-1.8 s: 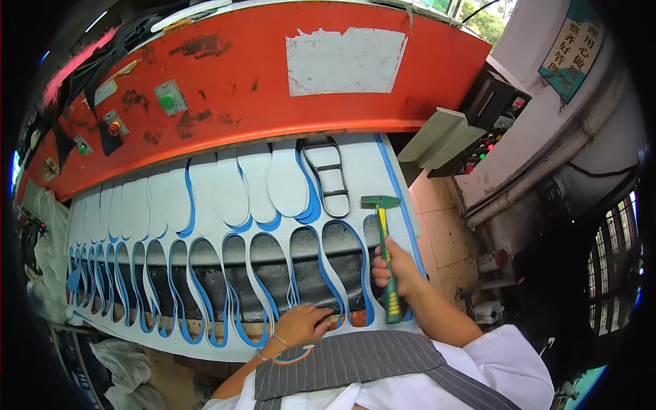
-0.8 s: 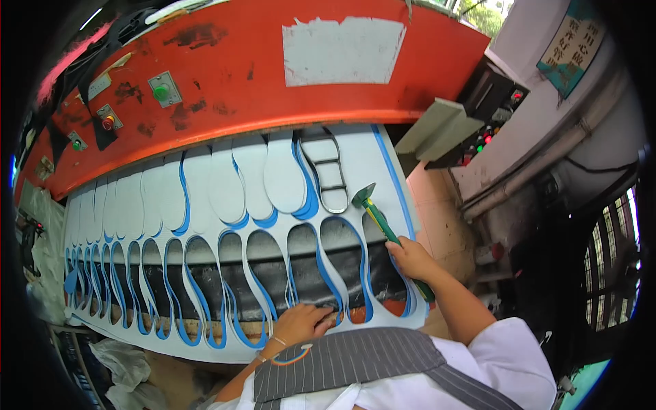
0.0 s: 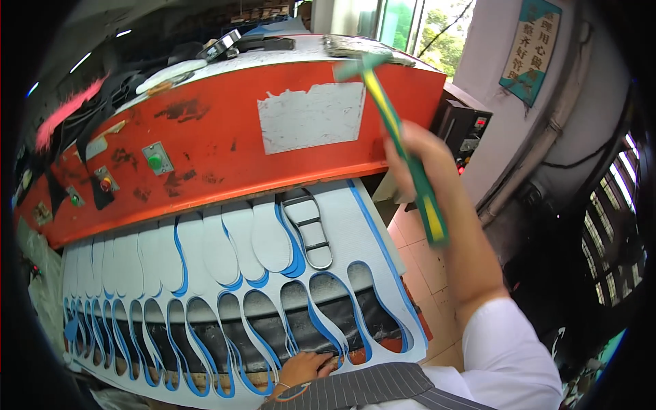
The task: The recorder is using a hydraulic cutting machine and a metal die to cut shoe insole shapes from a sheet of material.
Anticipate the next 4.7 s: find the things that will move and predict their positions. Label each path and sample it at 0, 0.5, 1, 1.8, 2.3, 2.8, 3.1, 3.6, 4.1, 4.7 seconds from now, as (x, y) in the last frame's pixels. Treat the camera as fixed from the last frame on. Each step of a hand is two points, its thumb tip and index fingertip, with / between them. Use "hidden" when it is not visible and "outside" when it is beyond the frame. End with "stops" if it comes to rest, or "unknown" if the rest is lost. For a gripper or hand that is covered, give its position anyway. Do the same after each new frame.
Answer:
green and yellow hammer: (402, 143) (358, 39) stops
white and blue cut insole: hidden hidden hidden hidden hidden hidden hidden hidden (328, 236) (299, 235)
left hand: (331, 369)/(329, 356) (332, 351)/(324, 341) (332, 352)/(326, 342) (338, 349)/(330, 341) (336, 349)/(330, 341) (331, 350)/(329, 341) (332, 351)/(330, 342) (333, 342)/(331, 335) (334, 268)/(330, 265) (327, 261)/(304, 240)
right hand: (403, 137)/(386, 141) (382, 32)/(349, 37) (460, 144)/(468, 140) (461, 136)/(468, 130) (461, 136)/(466, 131) (461, 136)/(466, 131) (462, 136)/(467, 130) (465, 135)/(476, 127) (317, 229)/(303, 229) (308, 233)/(307, 232)

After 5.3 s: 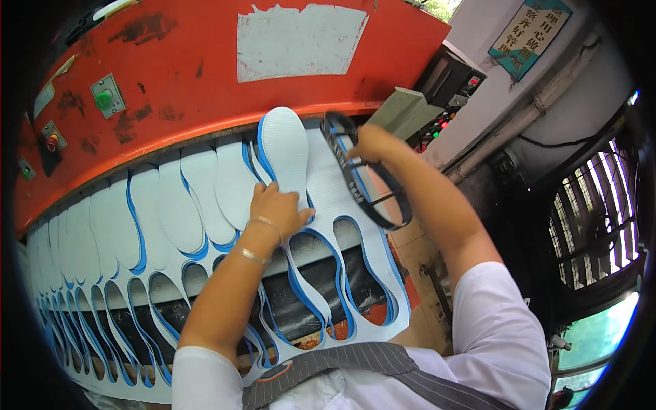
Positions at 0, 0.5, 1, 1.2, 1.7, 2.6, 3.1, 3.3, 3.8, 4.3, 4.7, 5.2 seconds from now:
metal insole cutting die: (365, 172) (317, 171) (326, 173) (321, 172) (301, 169) hidden hidden hidden (314, 154) (327, 167) (328, 163) (325, 155)
white and blue foam sheet: (203, 259) (203, 259) (203, 259) (203, 259) (203, 259) (166, 223) (180, 214) (182, 208) (191, 247) (199, 276) (208, 268) (202, 259)
white and blue cut insole: (284, 159) (273, 181) (283, 187) (279, 187) (278, 176) stops
left hand: (307, 218)/(290, 194) (283, 158)/(282, 146) (291, 159)/(280, 140) (288, 159)/(276, 142) (83, 202)/(80, 196) (79, 199)/(79, 194) (210, 244)/(205, 252) (226, 274)/(222, 275) (329, 200)/(330, 190) (342, 220)/(345, 216) (345, 215)/(340, 209) (342, 206)/(337, 200)
right hand: (346, 158)/(360, 146) (318, 165)/(327, 142) (344, 224)/(344, 184) (340, 222)/(340, 181) (289, 180)/(293, 139) (146, 195)/(149, 171) (225, 268)/(219, 246) (249, 286)/(240, 266) (334, 203)/(336, 193) (353, 223)/(360, 220) (364, 191)/(363, 186) (456, 93)/(466, 90)

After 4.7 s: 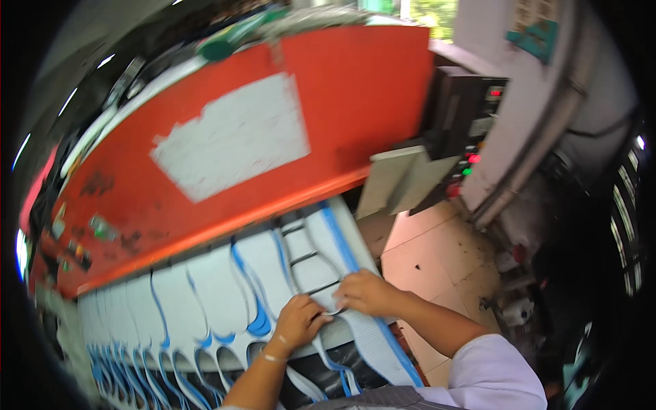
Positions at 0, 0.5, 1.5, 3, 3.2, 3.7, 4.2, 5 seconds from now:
green and yellow hammer: (238, 35) (238, 35) (238, 35) (389, 332) (377, 300) (448, 315) (386, 354) (458, 360)
control panel knob: (481, 126) (489, 120) (495, 117) (495, 167) hidden hidden hidden hidden
left hand: (328, 319)/(321, 314) (325, 311)/(317, 306) (328, 317)/(320, 312) (246, 356)/(243, 352) stops
right hand: (344, 298)/(345, 290) (474, 125)/(486, 116) (463, 110)/(476, 100) (407, 363)/(416, 355) (393, 350)/(394, 345) (447, 318)/(419, 325) (405, 352)/(394, 364) (420, 400)/(409, 374)

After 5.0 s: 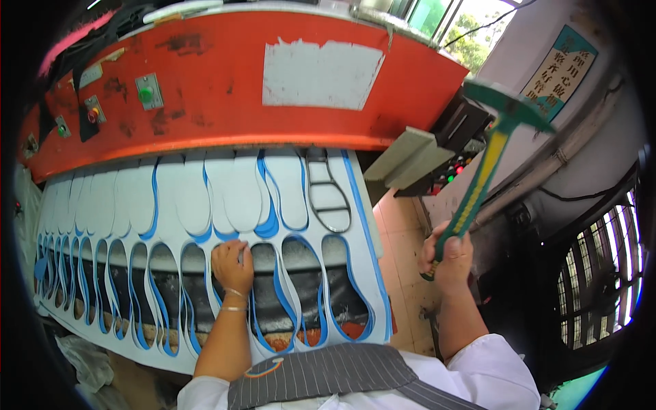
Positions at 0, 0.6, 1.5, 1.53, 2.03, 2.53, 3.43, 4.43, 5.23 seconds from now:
green and yellow hammer: (477, 184) (330, 5) stops
metal insole cutting die: (327, 192) (327, 192) (347, 211) (348, 221) (253, 278) (231, 288) (223, 310) stops
stack of blue and white insoles: hidden hidden (346, 217) (350, 225) (240, 287) (169, 322) (214, 208) (201, 169) (218, 173)
left hand: (246, 249)/(244, 244) (245, 250)/(242, 244) (335, 251)/(314, 213) (339, 249)/(311, 205) (292, 307)/(255, 268) (144, 310)/(148, 292) (195, 172)/(215, 167) (195, 190)/(209, 194) (237, 181)/(269, 170)
right hand: (452, 233)/(434, 229) (345, 109)/(337, 112) (388, 205)/(381, 202) (395, 217)/(384, 214) (290, 340)/(261, 287) (225, 352)/(197, 308) (291, 174)/(289, 167) (264, 166)/(257, 181) (276, 159)/(262, 171)

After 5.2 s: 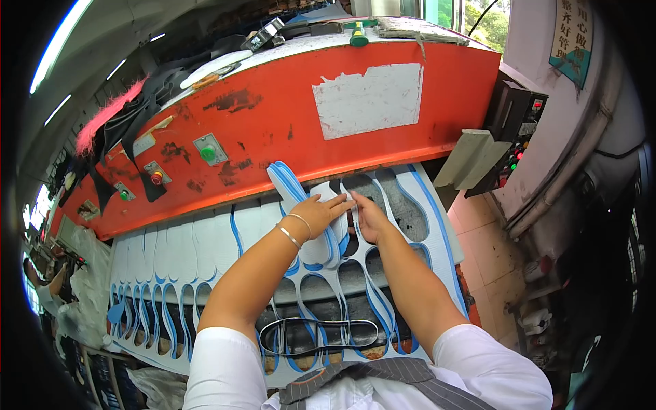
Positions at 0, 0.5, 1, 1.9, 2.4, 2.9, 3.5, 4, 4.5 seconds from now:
stack of blue and white insoles: (304, 213) (234, 255) (235, 264) (212, 245) (239, 228) (164, 279) (232, 237) (144, 254) (182, 243)
left hand: (323, 217)/(351, 203) (256, 269)/(263, 264) (236, 252)/(229, 234) (221, 255)/(235, 246) (247, 248)/(272, 233) (175, 290)/(179, 274) (221, 213)/(229, 205) (148, 270)/(125, 228) (185, 261)/(196, 250)
right hand: (355, 191)/(344, 203) (323, 206)/(336, 196) (283, 215)/(297, 213) (287, 230)/(298, 229) (294, 210)/(281, 225) (245, 227)/(265, 219) (250, 225)/(244, 222) (236, 225)/(260, 210) (217, 217)/(215, 228)

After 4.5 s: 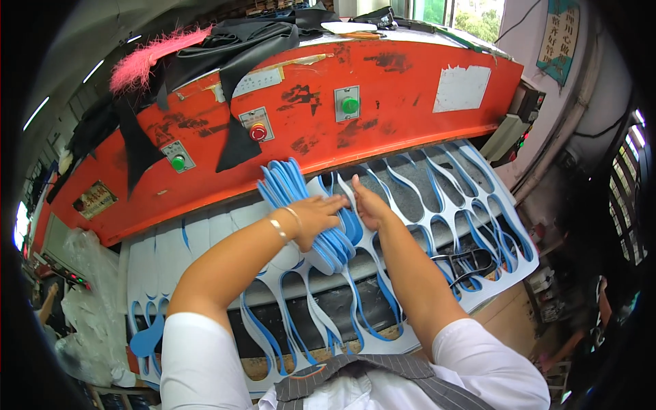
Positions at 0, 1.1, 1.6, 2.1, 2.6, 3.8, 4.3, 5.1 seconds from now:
stack of blue and white insoles: (305, 215) (297, 224) (272, 234) (211, 297) (238, 250) outside outside outside
left hand: (310, 240)/(335, 219) (283, 205)/(291, 198) (247, 237)/(257, 215) (224, 316)/(208, 267) (239, 279)/(271, 248) outside outside unknown
right hand: (354, 177)/(340, 194) (323, 214)/(314, 205) (340, 194)/(329, 202) (287, 238)/(297, 235) (289, 227)/(285, 227) outside outside outside

